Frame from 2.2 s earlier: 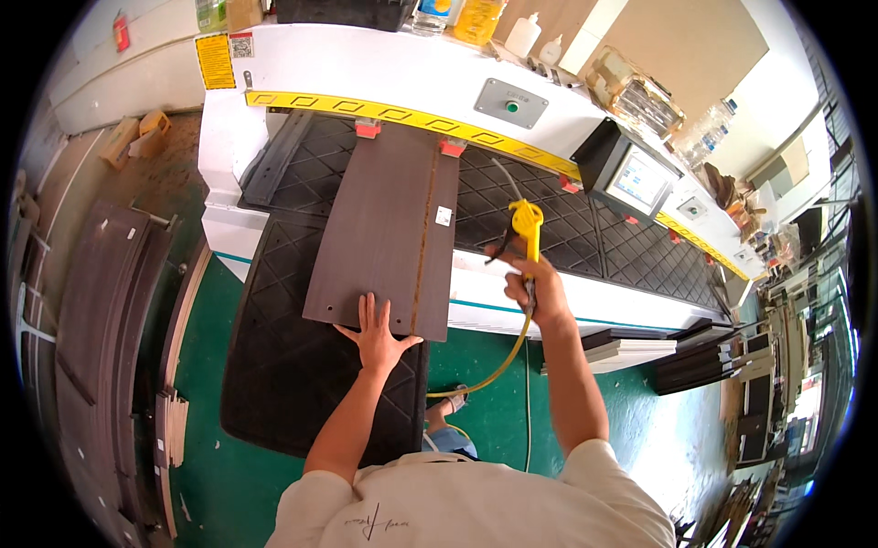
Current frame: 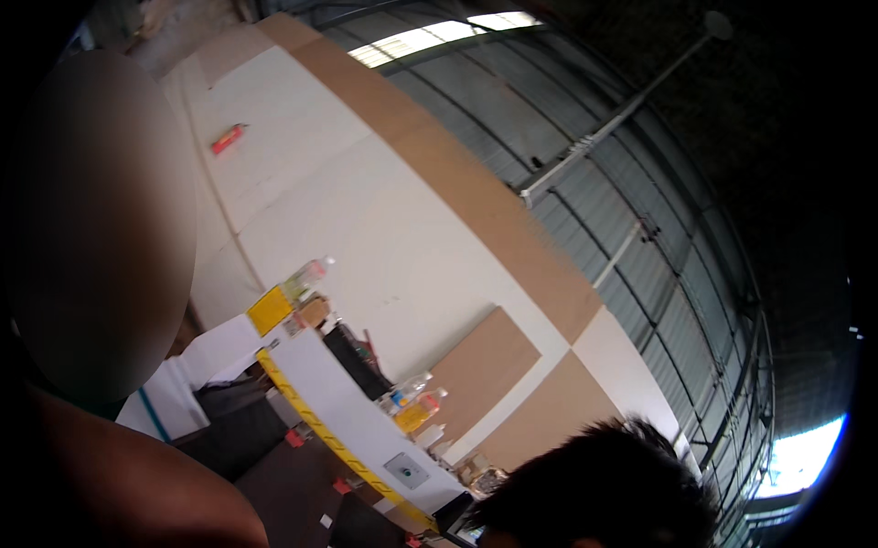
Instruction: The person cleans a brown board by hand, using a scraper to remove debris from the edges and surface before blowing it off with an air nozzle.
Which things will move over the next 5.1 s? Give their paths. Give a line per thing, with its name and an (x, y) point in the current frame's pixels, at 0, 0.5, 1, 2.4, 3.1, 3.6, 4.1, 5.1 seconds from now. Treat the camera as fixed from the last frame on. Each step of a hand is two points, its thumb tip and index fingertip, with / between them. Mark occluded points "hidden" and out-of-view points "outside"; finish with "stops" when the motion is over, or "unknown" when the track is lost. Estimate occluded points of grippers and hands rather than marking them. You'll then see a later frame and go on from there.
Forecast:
right hand: (570, 413)/(573, 394) (569, 378)/(568, 363) (497, 424)/(489, 412) outside outside outside unknown

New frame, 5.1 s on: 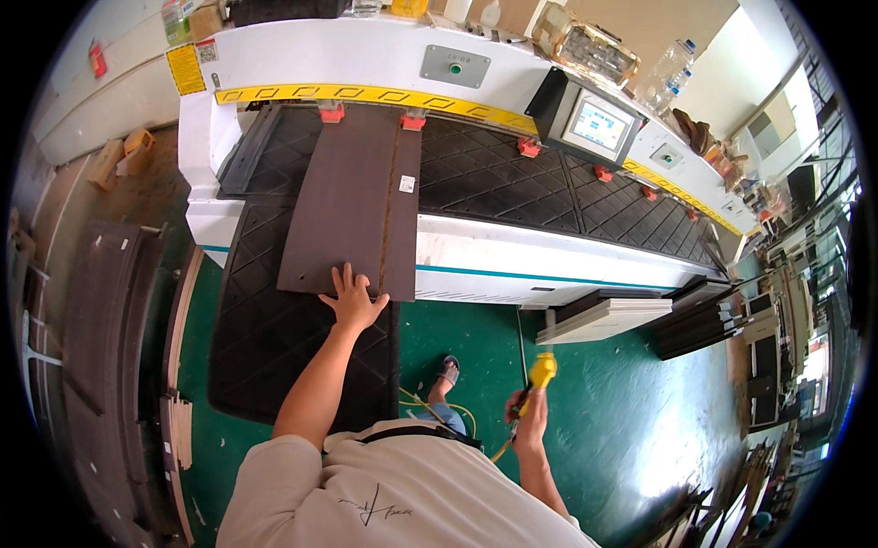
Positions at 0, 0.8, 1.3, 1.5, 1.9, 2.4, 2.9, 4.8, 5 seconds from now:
dark brown grooved board: (355, 203) (334, 279) (300, 362) (301, 361) (310, 366) (320, 355) (537, 385) (723, 381) (718, 375)
yellow air blow gun with hose: (540, 373) (459, 333) (431, 317) (401, 280) (441, 318) (447, 292) (560, 454) (674, 469) (666, 480)
left hand: (383, 298)/(365, 287) (302, 383)/(289, 387) (200, 450)/(205, 456) (196, 441)/(199, 447) (198, 438)/(201, 444) (183, 398)/(187, 396) (460, 306)/(440, 300) (729, 371)/(727, 367) (723, 366)/(722, 362)
right hand: (539, 388)/(516, 397) (466, 349)/(463, 367) (439, 324)/(443, 343) (412, 292)/(417, 312) (443, 334)/(449, 346) (449, 322)/(450, 322) (546, 457)/(547, 453) (674, 470)/(672, 469) (667, 477)/(664, 478)

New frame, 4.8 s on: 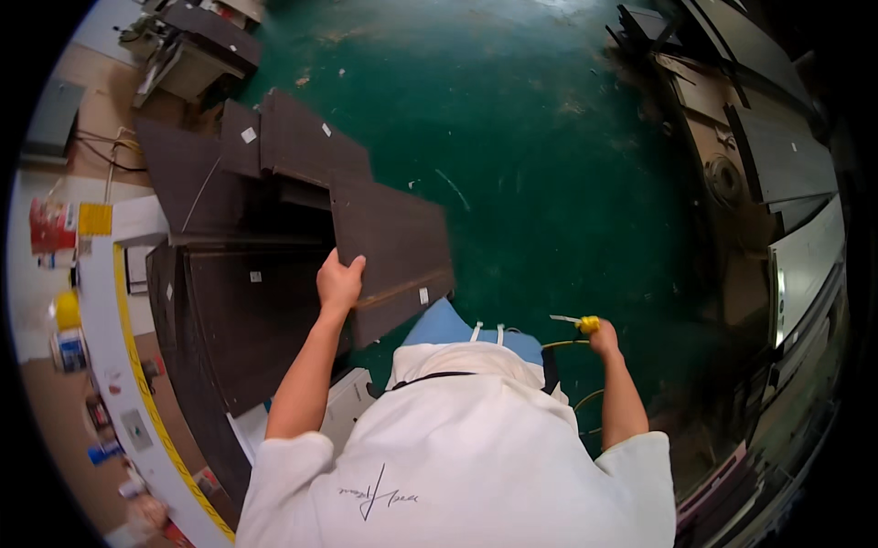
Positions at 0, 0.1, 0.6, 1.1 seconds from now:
dark brown grooved board: (391, 253) (382, 221) (338, 156) (331, 145)
yellow air blow gun with hose: (587, 325) (596, 361) (571, 321) (586, 274)
left hand: (360, 257)/(351, 250) (356, 213)/(348, 206) (317, 157)/(311, 157) (314, 149)/(305, 149)
right hand: (587, 329)/(586, 326) (590, 363)/(591, 359) (561, 325)/(558, 316) (570, 277)/(566, 268)

